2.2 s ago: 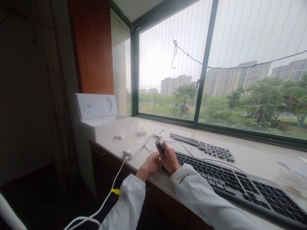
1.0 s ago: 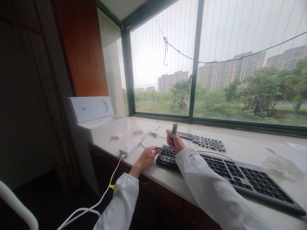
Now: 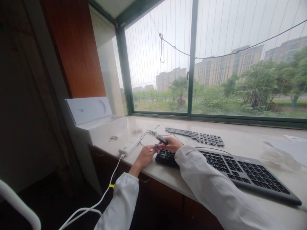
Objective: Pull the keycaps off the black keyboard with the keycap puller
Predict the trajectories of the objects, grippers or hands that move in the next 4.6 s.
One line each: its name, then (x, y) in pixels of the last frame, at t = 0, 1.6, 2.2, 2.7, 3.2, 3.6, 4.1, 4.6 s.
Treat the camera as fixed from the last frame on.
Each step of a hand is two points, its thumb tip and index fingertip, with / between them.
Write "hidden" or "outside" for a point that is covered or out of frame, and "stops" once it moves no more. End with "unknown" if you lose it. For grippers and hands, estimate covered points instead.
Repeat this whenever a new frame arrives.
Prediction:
dark grey keycap puller: (162, 140) (161, 141) (161, 140) (161, 140) (160, 141) (158, 146) stops
small black keycap: (156, 146) (156, 146) (157, 146) (153, 142) (159, 128) (164, 128) stops
left hand: (159, 148)/(162, 150) (158, 149)/(157, 143) (157, 148)/(157, 144) (153, 144)/(153, 142) (158, 130)/(159, 128) (163, 129)/(163, 128) stops

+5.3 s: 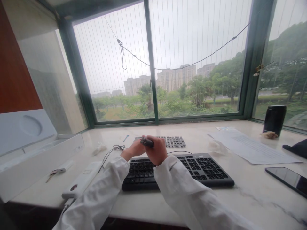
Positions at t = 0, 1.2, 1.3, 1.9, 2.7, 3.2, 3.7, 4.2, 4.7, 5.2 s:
dark grey keycap puller: (148, 142) (187, 148) stops
left hand: (152, 148)/(150, 148) (179, 179)/(178, 172) (179, 179)/(178, 172) (179, 179)/(176, 173) (179, 178)/(175, 173) (179, 178)/(176, 173) (178, 177)/(177, 173) (176, 173)/(176, 173) stops
right hand: (144, 139)/(146, 147) (176, 145)/(183, 157) (176, 145)/(182, 157) (174, 145)/(182, 157) (175, 145)/(182, 157) (176, 146)/(182, 158) stops

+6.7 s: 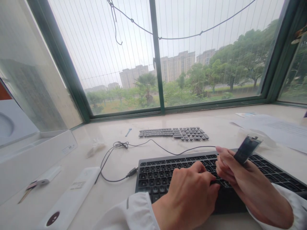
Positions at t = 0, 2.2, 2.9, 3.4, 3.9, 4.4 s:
dark grey keycap puller: (244, 152) (215, 142) (215, 144) (215, 145) (221, 149) (220, 144)
left hand: (220, 186)/(216, 183) (213, 181)/(218, 185) (228, 196)/(222, 183) (227, 191)/(221, 185) (231, 193)/(223, 184) (227, 188)/(221, 185)
right hand: (216, 149)/(229, 169) (204, 143)/(210, 153) unknown

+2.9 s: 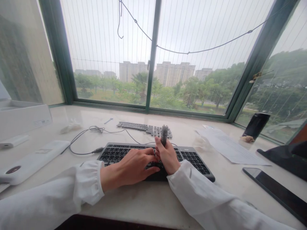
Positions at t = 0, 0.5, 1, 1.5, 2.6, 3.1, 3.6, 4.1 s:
dark grey keycap puller: (164, 136) (163, 136) (164, 139) (167, 136) (167, 138) (165, 139) (163, 143) (163, 144)

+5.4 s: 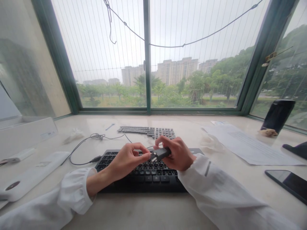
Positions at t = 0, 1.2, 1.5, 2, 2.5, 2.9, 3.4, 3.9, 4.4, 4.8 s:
dark grey keycap puller: (162, 154) (161, 158) (159, 162) (158, 161) (168, 150) (168, 146) (160, 150) (160, 152) (160, 155) (158, 158)
small black keycap: (152, 152) (150, 151) (150, 156) (150, 156) (146, 150) (147, 152) (148, 153) (147, 151) (146, 148) (145, 146)
left hand: (152, 155)/(149, 158) (151, 155)/(148, 150) (151, 161)/(149, 154) (153, 160)/(150, 154) (149, 153)/(144, 150) (146, 150)/(144, 149) (147, 155)/(151, 150) (147, 153)/(149, 150) (147, 151)/(143, 149) (147, 150)/(148, 144)
right hand: (157, 151)/(157, 149) (154, 154)/(153, 149) (154, 157)/(154, 153) (155, 155)/(155, 155) (161, 145)/(165, 147) (163, 141)/(167, 145) (161, 147)/(163, 148) (163, 149)/(162, 149) (159, 152)/(161, 152) (160, 155)/(158, 154)

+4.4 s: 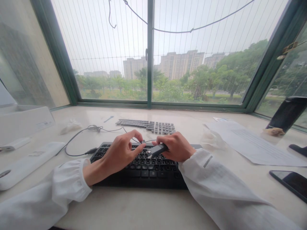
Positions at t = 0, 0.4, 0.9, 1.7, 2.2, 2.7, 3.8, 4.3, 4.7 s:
dark grey keycap puller: (158, 150) (156, 153) (156, 152) (157, 148) (157, 145) stops
small black keycap: (143, 142) (143, 140) (142, 143) (139, 139) (139, 125) (145, 125) hidden hidden hidden
left hand: (144, 145)/(141, 143) (145, 144)/(146, 138) (147, 148)/(142, 141) (141, 141)/(139, 139) (140, 127)/(140, 126) (145, 127)/(145, 127) (146, 126)/(145, 127) (153, 149)/(145, 151) (147, 151)/(139, 152)
right hand: (157, 147)/(159, 147) (159, 150)/(156, 149) (157, 150)/(158, 150) (158, 146)/(161, 146) (159, 143)/(162, 143) (161, 143)/(162, 142) (161, 142)/(162, 142) (161, 141)/(163, 142) (160, 138)/(162, 142)

